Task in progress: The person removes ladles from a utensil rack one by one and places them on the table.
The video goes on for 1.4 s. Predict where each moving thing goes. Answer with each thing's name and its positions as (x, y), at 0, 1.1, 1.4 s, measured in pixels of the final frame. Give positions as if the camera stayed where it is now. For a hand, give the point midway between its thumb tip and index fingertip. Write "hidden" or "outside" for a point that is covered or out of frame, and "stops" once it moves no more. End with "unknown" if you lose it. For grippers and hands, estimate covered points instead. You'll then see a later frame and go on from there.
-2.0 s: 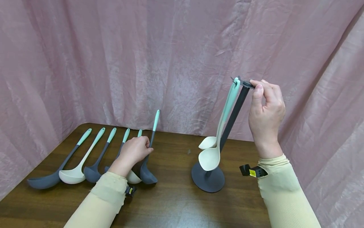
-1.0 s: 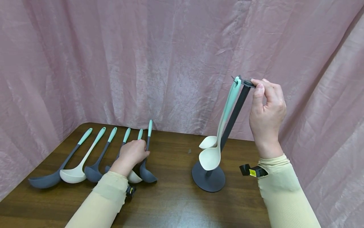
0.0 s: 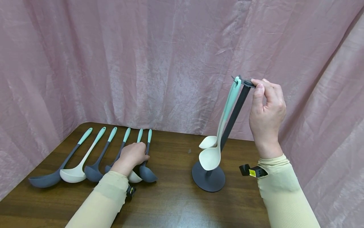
gray ladle with mint handle: (148, 151) (146, 162) (146, 162)
left hand: (144, 158) (152, 146) (158, 140)

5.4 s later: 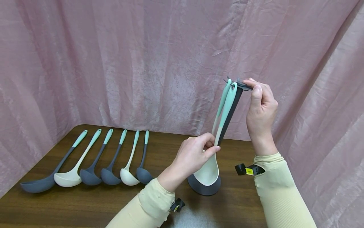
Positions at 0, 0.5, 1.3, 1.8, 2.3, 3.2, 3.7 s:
cream ladle with mint handle: (219, 134) (218, 133) (217, 133) (216, 133) (214, 131) (208, 126) (202, 125)
left hand: (215, 148) (215, 147) (214, 147) (213, 146) (211, 144) (205, 140) (201, 137)

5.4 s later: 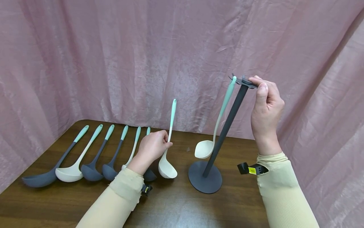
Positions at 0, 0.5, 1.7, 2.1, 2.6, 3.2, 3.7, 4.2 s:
cream ladle with mint handle: hidden (164, 141) (161, 145) (160, 148) (160, 149) (160, 151) (159, 151) (158, 160)

